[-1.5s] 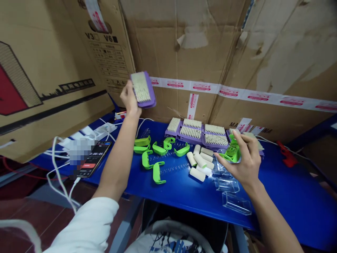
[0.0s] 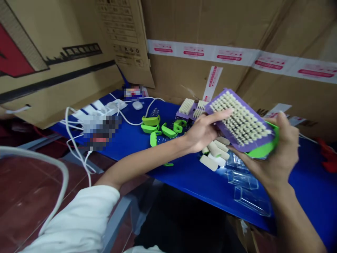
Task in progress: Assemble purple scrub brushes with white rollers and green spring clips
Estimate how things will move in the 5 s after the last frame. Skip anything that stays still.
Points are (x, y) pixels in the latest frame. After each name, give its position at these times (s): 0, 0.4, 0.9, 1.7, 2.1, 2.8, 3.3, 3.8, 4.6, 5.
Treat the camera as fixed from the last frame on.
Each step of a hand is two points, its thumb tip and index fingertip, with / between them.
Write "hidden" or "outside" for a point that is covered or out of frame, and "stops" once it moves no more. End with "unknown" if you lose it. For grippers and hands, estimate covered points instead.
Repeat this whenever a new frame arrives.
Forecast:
purple scrub brush: (240, 121) (227, 125) (216, 104) (207, 149) (209, 156) (206, 158) (200, 153) (203, 161) (192, 156) (189, 153)
green spring clip: (265, 146) (253, 157) hidden hidden hidden hidden hidden hidden hidden hidden
white roller: hidden hidden hidden (231, 130) (227, 139) (224, 144) (220, 141) (212, 140) (200, 141) (199, 138)
left hand: (240, 113)/(235, 114) (227, 129)/(224, 121) (211, 113)/(207, 102) (207, 162)/(205, 126) (205, 174)/(207, 134) (206, 181)/(207, 139) (208, 176)/(206, 132) (208, 176)/(204, 136) (203, 144)/(213, 138) (199, 138)/(217, 136)
right hand: (228, 144)/(277, 111) (223, 147)/(269, 122) (221, 137)/(272, 94) (228, 134)/(226, 124) (225, 141)/(216, 131) (218, 147)/(210, 135) (218, 143)/(209, 134) (209, 148)/(200, 128) (194, 150)/(212, 144) (194, 147)/(207, 142)

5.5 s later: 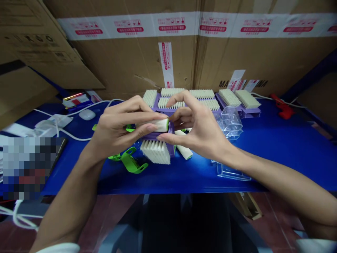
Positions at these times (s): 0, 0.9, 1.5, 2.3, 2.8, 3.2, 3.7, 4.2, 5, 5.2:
purple scrub brush: (157, 146) (137, 164) (126, 171) (139, 175) (117, 78) (118, 101) (125, 102) (128, 104) (121, 102) (121, 102)
purple scrub brush: (150, 99) (150, 99) (150, 99) (150, 99) (147, 95) (145, 92) (142, 88) (145, 61) (203, 56) (261, 68)
green spring clip: (124, 132) (124, 132) (124, 132) (124, 132) (124, 132) (124, 132) (124, 132) (124, 132) (143, 124) (139, 127)
white roller: (158, 126) (167, 123) (161, 128) (163, 129) (124, 45) hidden hidden hidden hidden hidden
clear plastic cover: (233, 172) (218, 126) (146, 132) (160, 128) (121, 43) hidden hidden hidden hidden hidden
left hand: (160, 129)/(170, 115) (172, 142)/(173, 104) (161, 166)/(168, 88) (155, 158)/(174, 132) (131, 99)/(120, 67) (123, 102)/(112, 94) (137, 108)/(126, 93) (139, 114)/(130, 97) (138, 118)/(150, 108) (138, 116)/(141, 110)
right hand: (158, 137)/(164, 113) (218, 144)/(205, 112) (152, 136)/(134, 121) (165, 140)/(143, 117) (133, 44)/(147, 44) (131, 100)/(145, 89) (141, 79)/(146, 77) (152, 50)/(153, 53) (247, 47)/(215, 14) (302, 86)/(308, 24)

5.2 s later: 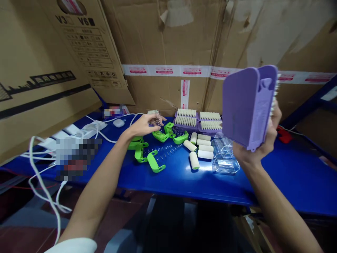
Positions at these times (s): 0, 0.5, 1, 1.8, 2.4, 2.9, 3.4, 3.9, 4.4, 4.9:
purple scrub brush: (250, 107) (247, 111) (244, 115) (255, 108) (255, 112) (231, 120) (223, 127) (256, 112) (219, 121) (214, 124)
green spring clip: (169, 129) (169, 129) (170, 129) (187, 131) (191, 143) (195, 146) (196, 155) (180, 135) (165, 118) (159, 123)
green spring clip: (160, 136) (155, 142) stops
left hand: (161, 128)/(163, 124) (161, 129)/(157, 111) (173, 127)/(174, 116) (193, 134)/(189, 126) (196, 145)/(192, 138) (201, 149)/(194, 142) (200, 153)/(189, 148) (185, 143)/(178, 126) (168, 121)/(163, 112) (149, 114)/(161, 111)

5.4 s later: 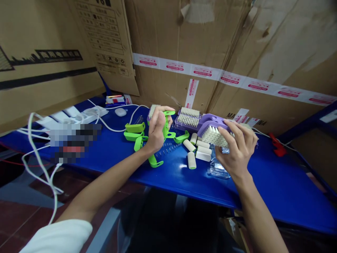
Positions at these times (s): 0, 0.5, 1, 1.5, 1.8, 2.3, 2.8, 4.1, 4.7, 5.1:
purple scrub brush: (213, 131) (214, 130) (198, 140) (197, 143) (196, 142) (194, 145) (189, 149) (202, 142) (200, 145) (201, 139)
green spring clip: (167, 124) (163, 121) (175, 129) (179, 138) (176, 135) (174, 134) (184, 134) (181, 134) (182, 140) (181, 135)
left hand: (161, 111)/(172, 112) (158, 110)/(170, 112) (178, 122)/(185, 125) (183, 124)/(194, 127) (182, 121)/(191, 127) (182, 121)/(188, 130) (188, 124)/(188, 137) (190, 154)/(194, 124) (189, 160)/(197, 124) (184, 152)/(194, 117)
right hand: (221, 141)/(218, 127) (219, 141)/(217, 127) (207, 147)/(198, 138) (205, 150)/(198, 136) (202, 151)/(197, 133) (199, 152)/(192, 136) (194, 157)/(186, 139) (197, 154)/(203, 128) (196, 157)/(199, 130) (201, 150)/(215, 123)

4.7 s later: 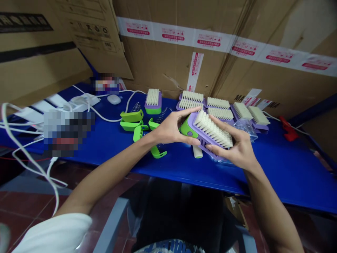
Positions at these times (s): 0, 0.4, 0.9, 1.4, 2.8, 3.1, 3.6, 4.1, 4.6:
purple scrub brush: (210, 132) (211, 125) (197, 126) (198, 138) (193, 151) (189, 147) (184, 141) (179, 147) (186, 145)
green spring clip: (188, 127) (187, 122) (183, 146) (179, 155) hidden hidden hidden hidden hidden
white roller: (197, 151) (197, 151) (197, 151) hidden (200, 128) (202, 126) (197, 125) (185, 128) (193, 127)
left hand: (196, 149)/(205, 108) (192, 142)/(203, 99) (189, 140)/(201, 88) (190, 149)/(213, 113) (204, 138)/(201, 127) (205, 138)/(199, 125) (200, 137)/(197, 121) (195, 136)/(197, 119) (195, 127)/(208, 123)
right hand: (204, 146)/(208, 115) (212, 138)/(232, 105) (248, 125)/(243, 118) (191, 158)/(190, 151) (211, 130)/(202, 120) (210, 129)/(206, 118) (205, 133)/(209, 123) (188, 141)/(188, 124) (187, 137)/(203, 127)

